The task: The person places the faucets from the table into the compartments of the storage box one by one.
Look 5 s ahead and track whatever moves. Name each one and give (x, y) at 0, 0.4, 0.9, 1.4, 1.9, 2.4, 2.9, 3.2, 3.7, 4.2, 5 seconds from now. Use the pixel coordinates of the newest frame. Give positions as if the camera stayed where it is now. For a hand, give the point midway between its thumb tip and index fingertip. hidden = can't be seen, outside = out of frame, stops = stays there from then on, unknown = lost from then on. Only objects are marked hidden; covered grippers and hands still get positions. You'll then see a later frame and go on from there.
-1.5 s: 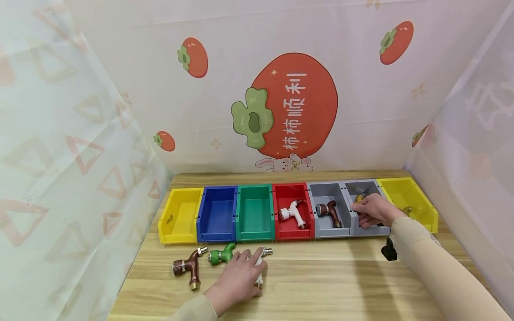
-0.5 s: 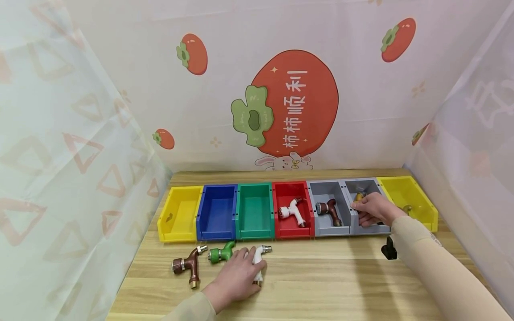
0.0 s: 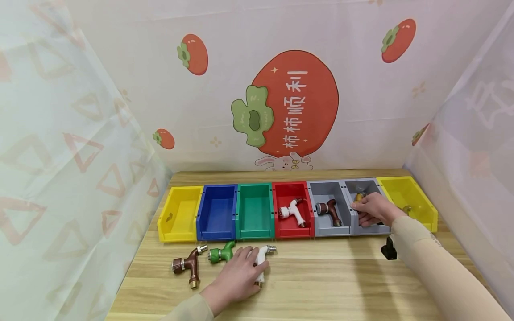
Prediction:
white faucet: (260, 259) (264, 250) (263, 229) (259, 210) (258, 199) (258, 199) (259, 199) (259, 200) (259, 202) (260, 210) (257, 210)
left hand: (260, 277) (265, 266) (264, 246) (262, 225) (263, 212) (264, 209) (264, 211) (264, 212) (264, 214) (258, 214) (246, 236)

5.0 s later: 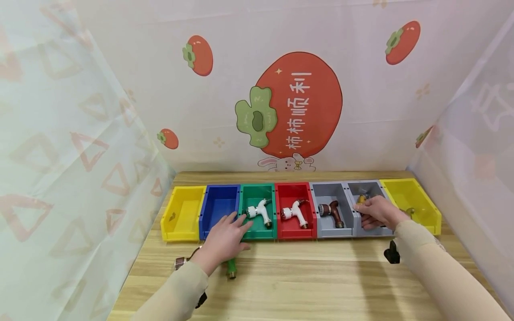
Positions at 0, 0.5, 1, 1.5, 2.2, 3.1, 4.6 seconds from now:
green faucet: (232, 267) (232, 267) (232, 267) (232, 267) (230, 255) (239, 252) (224, 207)
left hand: (248, 236) (244, 255) (240, 266) (234, 270) (234, 269) (238, 269) (224, 220)

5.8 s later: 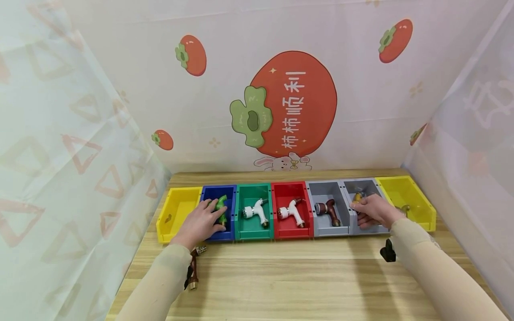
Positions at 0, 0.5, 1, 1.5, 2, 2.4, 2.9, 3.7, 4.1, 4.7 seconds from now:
brown faucet with brass end: (194, 266) (194, 266) (194, 266) (194, 266) (194, 266) (194, 266) (190, 267) (189, 254) (181, 230) (179, 213)
left hand: (222, 219) (223, 218) (216, 222) (204, 243) (201, 269) (199, 276) (195, 278) (191, 265) (186, 240) (182, 222)

